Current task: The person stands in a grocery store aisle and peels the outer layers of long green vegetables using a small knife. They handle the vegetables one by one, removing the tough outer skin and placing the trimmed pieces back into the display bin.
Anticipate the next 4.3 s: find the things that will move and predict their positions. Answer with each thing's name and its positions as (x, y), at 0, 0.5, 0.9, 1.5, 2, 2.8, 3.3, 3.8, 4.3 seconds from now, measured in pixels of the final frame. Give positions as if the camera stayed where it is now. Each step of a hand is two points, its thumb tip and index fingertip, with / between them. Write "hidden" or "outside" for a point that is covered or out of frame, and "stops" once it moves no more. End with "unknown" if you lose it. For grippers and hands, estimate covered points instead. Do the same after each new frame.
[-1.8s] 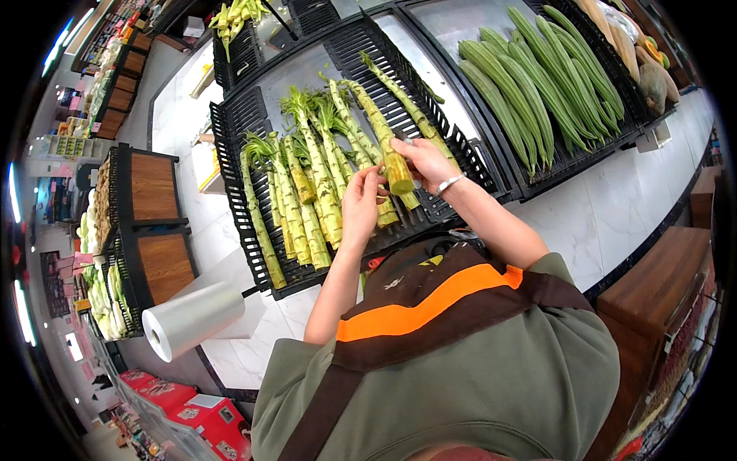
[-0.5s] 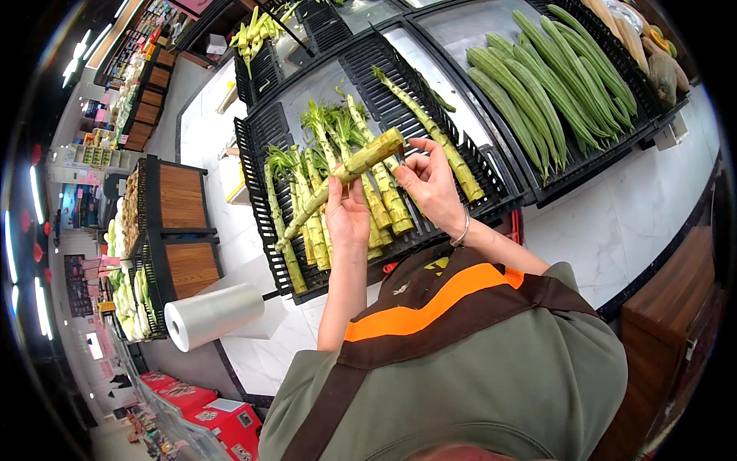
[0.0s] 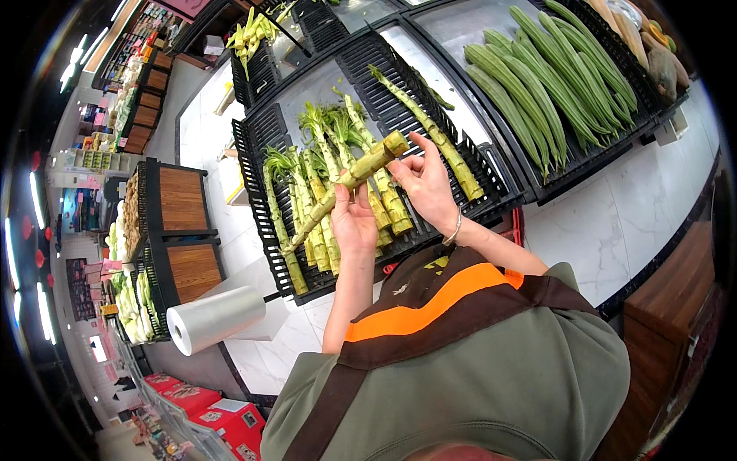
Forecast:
curved leafless celtuce stalk: (343, 184) (345, 190) (343, 197) (343, 206) (346, 208) (333, 200) stops
small knife with gray handle: (401, 161) (397, 167) (407, 179) (408, 187) (407, 193) (388, 179) (391, 177) (398, 184) (405, 190)
left hand: (334, 186)/(341, 173) (331, 188)/(339, 179) (328, 190)/(338, 186) (337, 190)/(347, 193) (343, 192)/(356, 195) (334, 182)/(341, 181) (337, 183)/(345, 180) (342, 182)/(353, 181) (353, 178)/(367, 177)
right hand: (392, 164)/(406, 140) (391, 171)/(391, 152) (403, 187)/(386, 159) (405, 199)/(378, 181) (422, 187)/(387, 177) (393, 185)/(383, 175) (382, 179)/(385, 190) (396, 188)/(381, 172) (413, 186)/(388, 167)

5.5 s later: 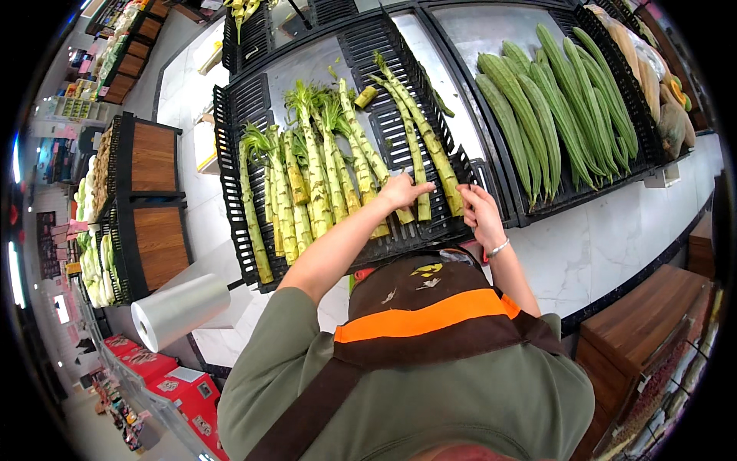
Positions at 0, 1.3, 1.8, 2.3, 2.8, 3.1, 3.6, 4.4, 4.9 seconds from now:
small knife with gray handle: (473, 188) (464, 104) (427, 145) (360, 219) (432, 228) (443, 231) (439, 231) hidden hidden
celtuce stem chunk: (365, 97) (288, 176) hidden hidden hidden hidden hidden hidden hidden
thin dark green vegetable scrap: (441, 104) hidden (454, 75) (298, 208) hidden hidden hidden hidden hidden
left hand: (430, 187)/(411, 191) (289, 178)/(288, 169) (213, 212)/(209, 213) (311, 204)/(321, 204) (235, 203)/(214, 203) (363, 188)/(359, 178) (389, 180)/(388, 179) (201, 234)/(188, 240) (309, 237)/(310, 233)
right hand: (463, 189)/(460, 190) (456, 108)/(464, 103) (456, 92)/(463, 90) (351, 230)/(354, 216) (423, 234)/(427, 230) (433, 237)/(437, 232) (433, 236)/(435, 231) (397, 140)/(397, 134) (396, 137)/(398, 132)

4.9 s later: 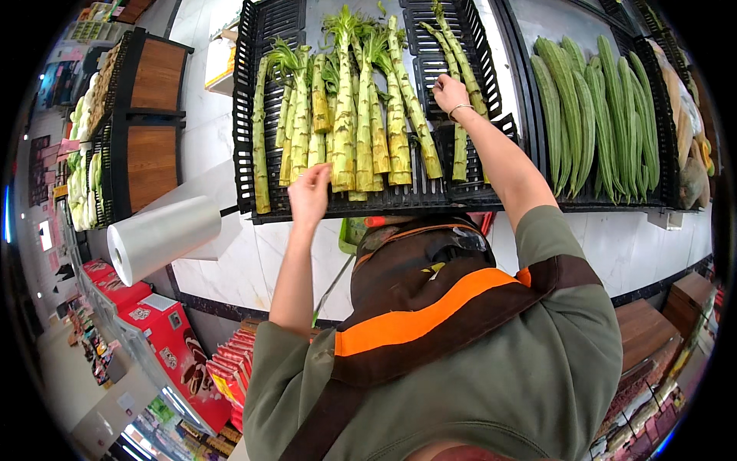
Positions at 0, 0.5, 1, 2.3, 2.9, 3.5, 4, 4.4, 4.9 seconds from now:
small knife with gray handle: hidden hidden (425, 163) (430, 135) (484, 188) (501, 168) (506, 135) (403, 196) (391, 202)
thick leafy celtuce stalk: (396, 124) (396, 124) (396, 124) (387, 91) (425, 109) (300, 24) (241, 50) (344, 162) (336, 181)
left hand: (323, 170)/(324, 166) (353, 172)/(362, 166) (220, 159)/(202, 151) (187, 137)/(176, 141) (369, 124)/(355, 71) (297, 9)/(272, 8) (191, 31)/(200, 25) (382, 178)/(352, 146) (362, 185)/(326, 160)
right hand: (434, 88)/(436, 84) (371, 173)/(372, 164) (410, 148)/(403, 152) (400, 83)/(399, 103) (455, 112)/(451, 119) (516, 141)/(481, 148) (510, 149)/(485, 116) (389, 214)/(422, 135) (382, 222)/(386, 153)

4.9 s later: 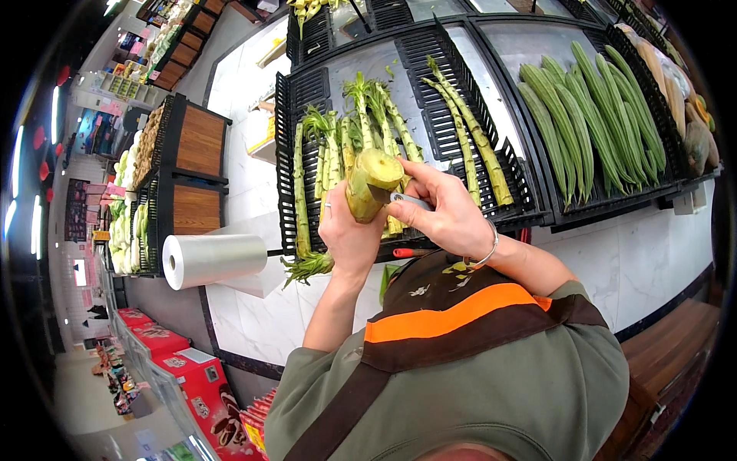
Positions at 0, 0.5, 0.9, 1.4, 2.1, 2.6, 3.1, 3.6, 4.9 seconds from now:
small knife with gray handle: (400, 198) (413, 191) (431, 203) (436, 227) (444, 233) (429, 217) (445, 237) (366, 185) (372, 239)
thick leafy celtuce stalk: (363, 202) (368, 214) (379, 231) (388, 266) (405, 282) (398, 272) (397, 254) (332, 268) (352, 247)
round celtuce slice: hidden hidden hidden hidden hidden (461, 246) (450, 263) (384, 197) hidden
left hand: (382, 202)/(352, 179) (386, 215)/(361, 190) (398, 246)/(391, 213) (399, 304)/(409, 280) (385, 303)/(415, 306) (379, 276)/(408, 296) (382, 260)/(418, 274) (335, 272)/(355, 251) (376, 245)/(351, 231)
right hand: (392, 210)/(393, 165) (409, 204)/(398, 182) (420, 218)/(395, 169) (434, 247)/(398, 213) (449, 252)/(415, 236) (432, 215)/(402, 209) (431, 219)/(426, 233) (363, 178)/(366, 191) (376, 250)/(356, 206)

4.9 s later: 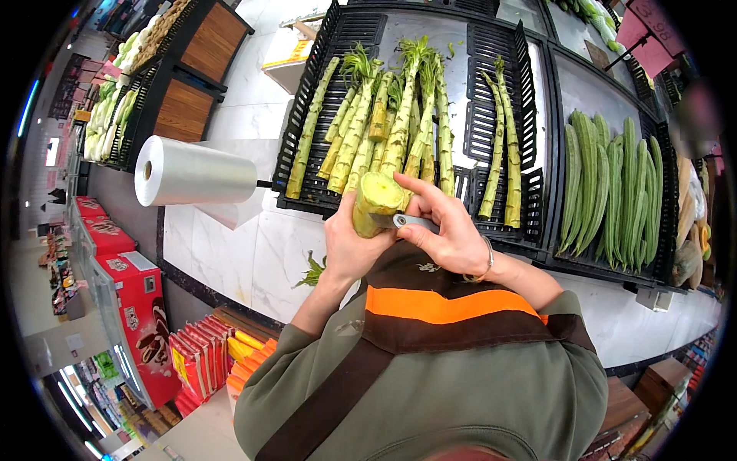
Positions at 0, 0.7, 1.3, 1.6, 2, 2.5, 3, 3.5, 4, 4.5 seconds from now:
small knife with gray handle: (403, 220) (453, 186) (428, 211) (428, 204) (437, 203) (441, 226) (458, 229) (462, 220) (464, 212) (462, 237)
thick leafy celtuce stalk: (368, 217) (378, 226) (380, 224) (380, 228) (387, 226) (387, 244) (401, 264) (408, 258) (408, 247) (450, 110)
left hand: (397, 224)/(374, 199) (408, 237)/(399, 215) (396, 205)/(408, 196) (397, 208)/(405, 198) (403, 218)/(408, 205) (384, 246)/(417, 234) (389, 247)/(442, 261) (408, 228)/(462, 255) (408, 211)/(445, 257) (506, 95)/(508, 102)
right hand: (403, 234)/(399, 177) (455, 198)/(446, 162) (427, 220)/(425, 200) (426, 210)/(428, 198) (434, 212)/(440, 205) (439, 236)/(444, 224) (457, 250)/(453, 228) (469, 241)/(442, 221) (466, 220)/(448, 196) (473, 235)/(448, 236)

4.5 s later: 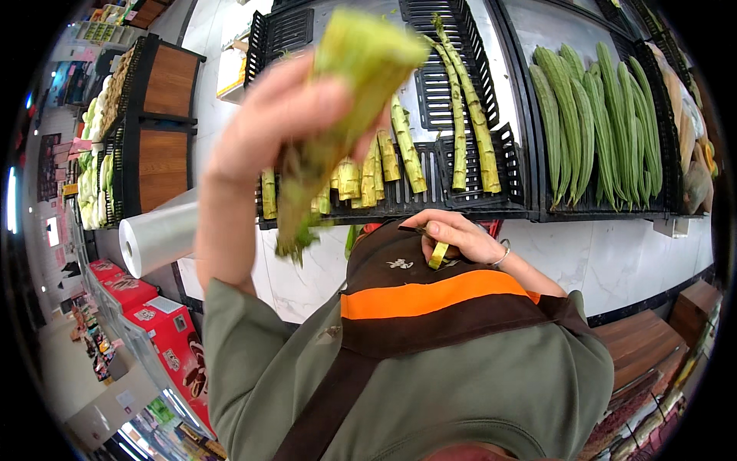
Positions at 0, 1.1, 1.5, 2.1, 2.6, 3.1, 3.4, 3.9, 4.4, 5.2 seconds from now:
small knife with gray handle: (419, 229) (481, 205) (485, 189) (401, 137) (433, 144) (453, 174) (445, 170) (455, 185) (456, 182) (429, 161)
thick leafy celtuce stalk: (334, 121) (433, 115) stops
round celtuce slice: (439, 254) (492, 230) (494, 214) (402, 163) (253, 156) hidden hidden hidden hidden hidden
left hand: (350, 98)/(395, 85) (411, 124)/(408, 100) (404, 104)/(404, 104) (369, 162)/(384, 157) (246, 154)/(250, 143) (236, 127)/(239, 126) (317, 117)/(317, 120) (343, 132)/(325, 127) (345, 129)/(330, 123) (372, 163)/(348, 133)
right hand: (427, 227)/(407, 229) (499, 201)/(474, 196) (503, 186)/(481, 178) (391, 164)/(401, 129) (424, 153)/(428, 140) (461, 169)/(453, 177) (453, 168)/(448, 176) (455, 167)/(452, 176) (460, 159)/(438, 181) (413, 175)/(432, 161)

